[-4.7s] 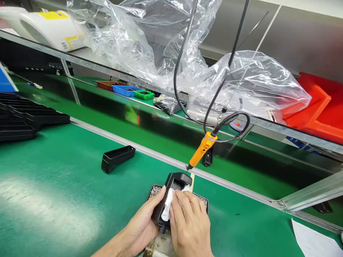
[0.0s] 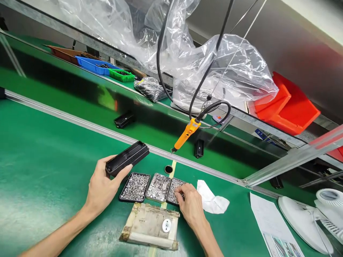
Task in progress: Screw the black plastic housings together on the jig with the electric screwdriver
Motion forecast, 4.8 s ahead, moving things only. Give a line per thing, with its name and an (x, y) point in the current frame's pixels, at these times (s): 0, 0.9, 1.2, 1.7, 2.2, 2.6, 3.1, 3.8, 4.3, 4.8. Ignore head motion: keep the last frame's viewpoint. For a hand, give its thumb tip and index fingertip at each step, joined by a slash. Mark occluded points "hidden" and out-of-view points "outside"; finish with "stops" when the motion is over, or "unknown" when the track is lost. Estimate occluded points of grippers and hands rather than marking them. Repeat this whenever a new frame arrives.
black plastic housing: hidden (131, 162) (131, 163) (157, 185) (180, 212) (179, 217) (168, 222) stops
right hand: (180, 191)/(176, 194) (174, 223)/(166, 221) (175, 225)/(168, 222) (156, 208)/(165, 184) (207, 205)/(176, 192) (181, 238)/(188, 205) (172, 245)/(174, 208) (174, 244)/(174, 210) (200, 226)/(191, 198) (191, 207)/(187, 195)

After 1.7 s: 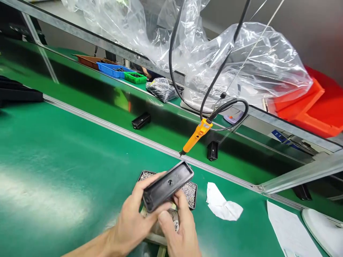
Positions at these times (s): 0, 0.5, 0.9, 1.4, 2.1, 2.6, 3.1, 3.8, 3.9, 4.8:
black plastic housing: (168, 186) (192, 217) (189, 222) (178, 226) stops
left hand: (164, 200)/(158, 175) (176, 214)/(180, 181) (169, 228)/(181, 200) (159, 238)/(171, 205) (165, 239)/(175, 204) (166, 194)/(168, 196) (172, 183)/(169, 188) (172, 180)/(167, 187) (171, 182)/(167, 186) (171, 180)/(169, 184)
right hand: (167, 209)/(176, 185) (221, 213)/(187, 194) (191, 243)/(198, 209) (183, 249)/(184, 211) (185, 248)/(184, 212) (212, 233)/(202, 202) (202, 212)/(198, 198) (200, 208)/(195, 199) (200, 208)/(195, 199) (198, 207)/(193, 201)

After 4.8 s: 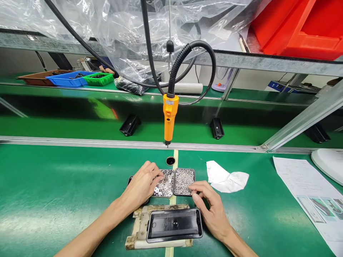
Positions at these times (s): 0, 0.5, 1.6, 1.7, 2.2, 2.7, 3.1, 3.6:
orange electric screwdriver: (170, 117) (170, 117) (170, 117) (170, 117) (170, 117) (168, 119) (182, 143) (177, 159)
small metal washer: hidden (162, 199) (176, 224) stops
small metal screw: hidden hidden hidden hidden hidden hidden (153, 193) (160, 197)
left hand: (162, 175)/(163, 180) (163, 193)/(158, 204) (163, 254)/(180, 225) (154, 230)/(170, 214) (138, 188)/(140, 191) (138, 182)/(142, 189) (150, 189)/(153, 192) (157, 199)/(159, 197)
right hand: (195, 194)/(189, 190) (195, 193)/(189, 190) (195, 194)/(189, 189) (195, 194)/(189, 190) (199, 184)/(195, 179) (161, 129)/(173, 116) (169, 149)/(174, 133) (165, 153)/(163, 163)

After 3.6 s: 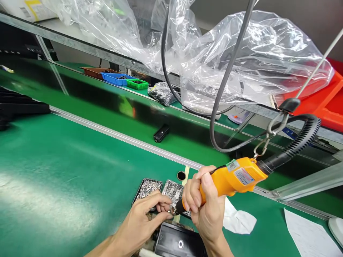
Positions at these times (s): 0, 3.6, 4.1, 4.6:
black plastic housing: (180, 243) hidden hidden (180, 235)
orange electric screwdriver: (225, 182) (204, 155) (204, 155) (208, 155)
right hand: (207, 172)/(201, 179) (191, 150)/(192, 154) (190, 150)/(192, 154) (193, 149)/(195, 153)

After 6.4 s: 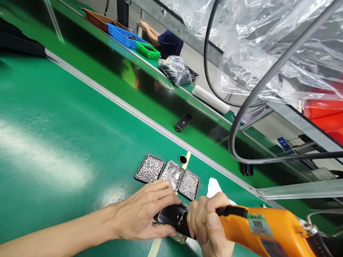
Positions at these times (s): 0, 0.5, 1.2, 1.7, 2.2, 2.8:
black plastic housing: (174, 217) (173, 198) (172, 175) (172, 179) (174, 182) (173, 182)
white wiping cloth: (214, 188) (214, 188) (196, 184) (173, 178) (176, 174) (172, 181)
orange electric screwdriver: (255, 228) (227, 157) (208, 122) stops
right hand: (209, 208)/(206, 220) (227, 162)/(228, 152) (213, 194)/(205, 190) (178, 188)/(174, 179) (177, 188)/(173, 183) (180, 190)/(173, 189)

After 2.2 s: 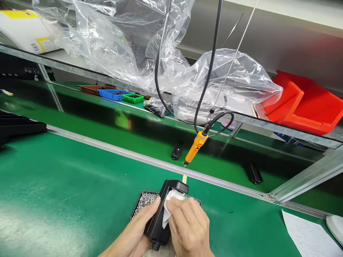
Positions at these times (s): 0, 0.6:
white wiping cloth: (172, 203) (169, 213)

